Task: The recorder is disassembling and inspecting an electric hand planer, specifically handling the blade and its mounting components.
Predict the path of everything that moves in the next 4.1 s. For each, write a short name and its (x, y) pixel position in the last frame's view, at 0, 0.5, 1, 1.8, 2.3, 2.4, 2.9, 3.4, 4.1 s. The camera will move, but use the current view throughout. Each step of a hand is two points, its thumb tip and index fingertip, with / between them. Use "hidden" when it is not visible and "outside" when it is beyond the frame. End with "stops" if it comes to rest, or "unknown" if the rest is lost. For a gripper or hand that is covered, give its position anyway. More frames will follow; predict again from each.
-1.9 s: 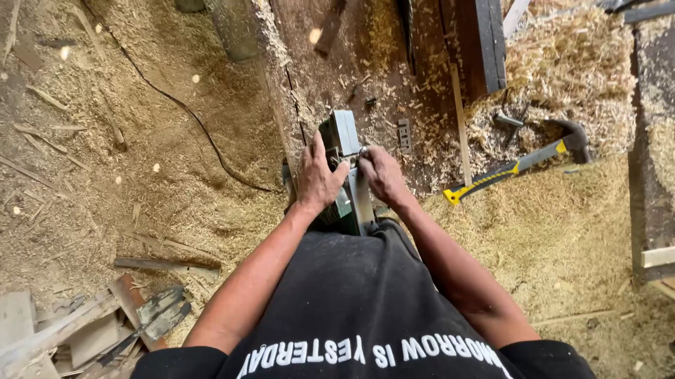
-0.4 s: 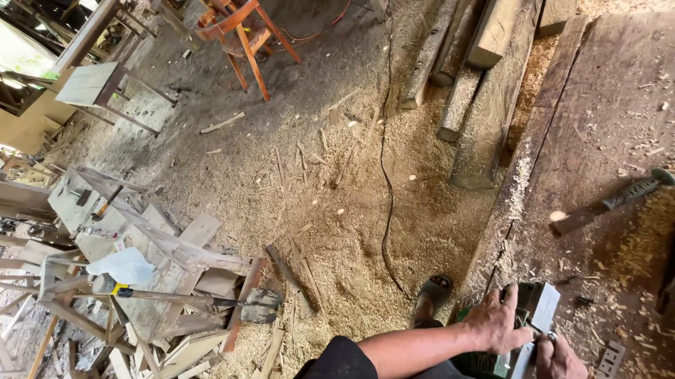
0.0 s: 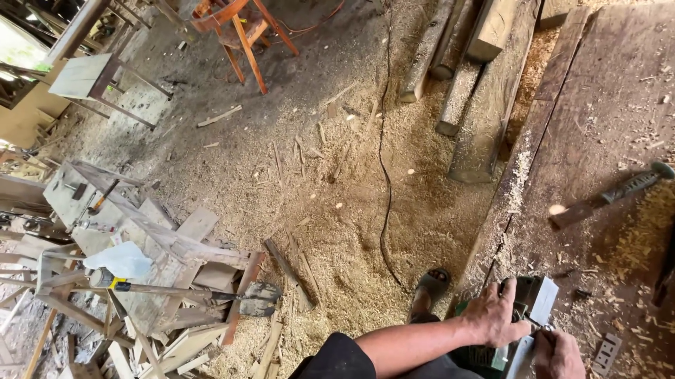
right hand: (538, 331)/(546, 332) (540, 329)/(546, 343) (543, 332)/(552, 338) (542, 337)/(548, 341) (548, 340)/(549, 352) (548, 342)/(553, 346) (550, 338)/(551, 352) (545, 341)/(547, 348) (542, 342)/(545, 346)

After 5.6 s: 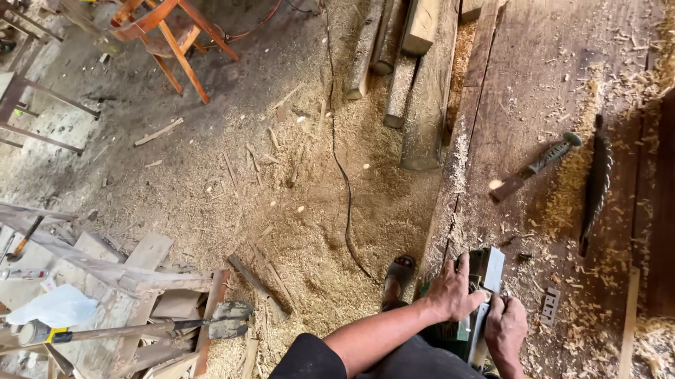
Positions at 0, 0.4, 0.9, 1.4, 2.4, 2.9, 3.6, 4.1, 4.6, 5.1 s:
green electric hand planer: (478, 299) (483, 297) (484, 302) (484, 304) (479, 301) (478, 302) (452, 304) (453, 308) stops
small steel spanner: (498, 296) (502, 294) (502, 301) (502, 301) (497, 299) (497, 301) (481, 306) (475, 307) (517, 323) (564, 340)
left hand: (481, 291)/(457, 250) (485, 293)/(461, 251) (485, 297)/(463, 254) (486, 299)/(462, 256) (480, 296)/(458, 254) (485, 298)/(458, 256) (458, 296)/(439, 255) (458, 302)/(442, 258) (455, 301)/(442, 262) (455, 306)/(444, 260)
right hand: (496, 294)/(501, 305) (501, 297)/(503, 298) (503, 300)/(505, 310) (502, 303)/(503, 310) (497, 301)/(497, 308) (497, 302)/(499, 317) (474, 307)/(474, 309) (468, 307)/(468, 312) (529, 337)/(529, 329) (509, 327)/(505, 322)

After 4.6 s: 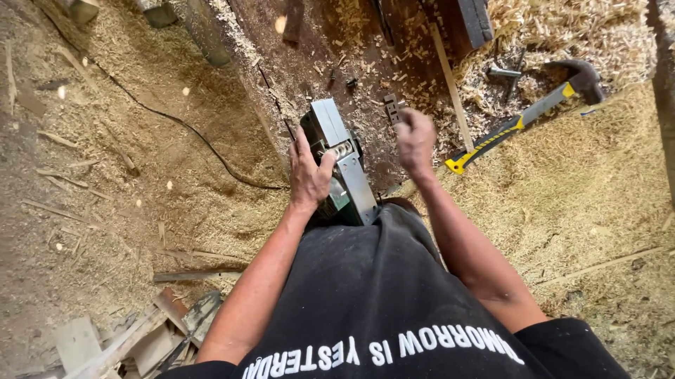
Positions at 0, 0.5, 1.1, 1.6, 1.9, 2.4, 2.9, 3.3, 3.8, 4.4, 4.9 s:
small steel spanner: (381, 122) (421, 100) stops
small dark bolt: (352, 81) (352, 81) (352, 81) (352, 81) (352, 81) (352, 81) (352, 81) (352, 81) (352, 81) (352, 81) (331, 69)
right hand: (404, 123)/(400, 116) (385, 130)/(380, 129) (365, 154)/(350, 141) (363, 153)/(348, 147) (362, 160)/(352, 132) (356, 156)/(345, 132) (355, 163)/(347, 140) (352, 164)/(342, 142) (396, 113)/(392, 111) (378, 104)/(376, 108) (350, 73)/(343, 71)

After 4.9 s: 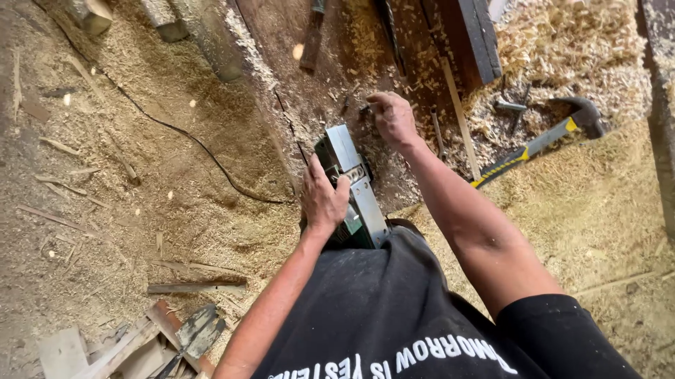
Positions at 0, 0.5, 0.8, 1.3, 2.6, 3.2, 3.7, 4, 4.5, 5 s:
green electric hand planer: (352, 186) (349, 183) (350, 186) (349, 188) (355, 189) (370, 168) (368, 171) stops
small dark bolt: (367, 106) (365, 132) (364, 148) (362, 176) hidden hidden hidden hidden hidden hidden
left hand: (342, 177)/(310, 154) (340, 172)/(310, 152) (339, 173)/(310, 154) (342, 179)/(307, 154) (358, 181)/(329, 160) (373, 163)/(335, 135) (367, 164)/(328, 140) stops
right hand: (376, 100)/(369, 97) (377, 104)/(376, 102) (398, 158)/(395, 152) (366, 174)/(362, 163) (369, 180)/(372, 180) (388, 146)/(395, 149) (385, 146)/(396, 152) (378, 158)/(383, 151) (376, 151)/(383, 150) (378, 151)/(387, 156)

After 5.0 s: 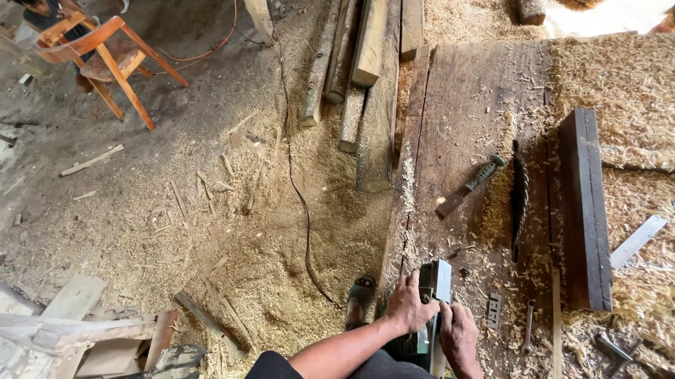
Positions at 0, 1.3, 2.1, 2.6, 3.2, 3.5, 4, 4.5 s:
green electric hand planer: (430, 310) (429, 306) (428, 305) (429, 307) (418, 304) (416, 313) stops
left hand: (435, 304)/(412, 268) (434, 301)/(411, 266) (431, 297)/(409, 264) (432, 298)/(409, 264) (422, 295)/(403, 262) (417, 299)/(398, 267) stops
right hand: (444, 305)/(448, 315) (444, 303)/(447, 306) (443, 296)/(449, 310) (443, 303)/(448, 305) (432, 299)/(437, 305) (427, 310)/(431, 309) (426, 294)/(421, 301) (424, 307)/(429, 306)

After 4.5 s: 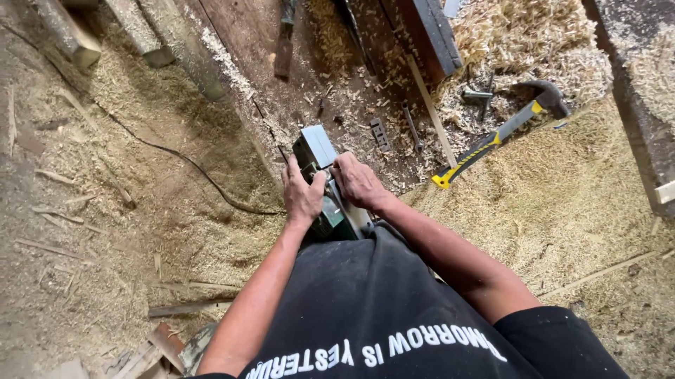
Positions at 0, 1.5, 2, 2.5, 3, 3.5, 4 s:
T-handle socket wrench: (479, 95) (470, 97) (423, 117) (342, 159) (331, 165) stops
right hand: (334, 171)/(339, 166) (484, 93)/(487, 96) (435, 130)/(432, 131) (359, 171)/(358, 165) (353, 175)/(349, 170) (356, 163)/(363, 147) (362, 175)/(359, 166)

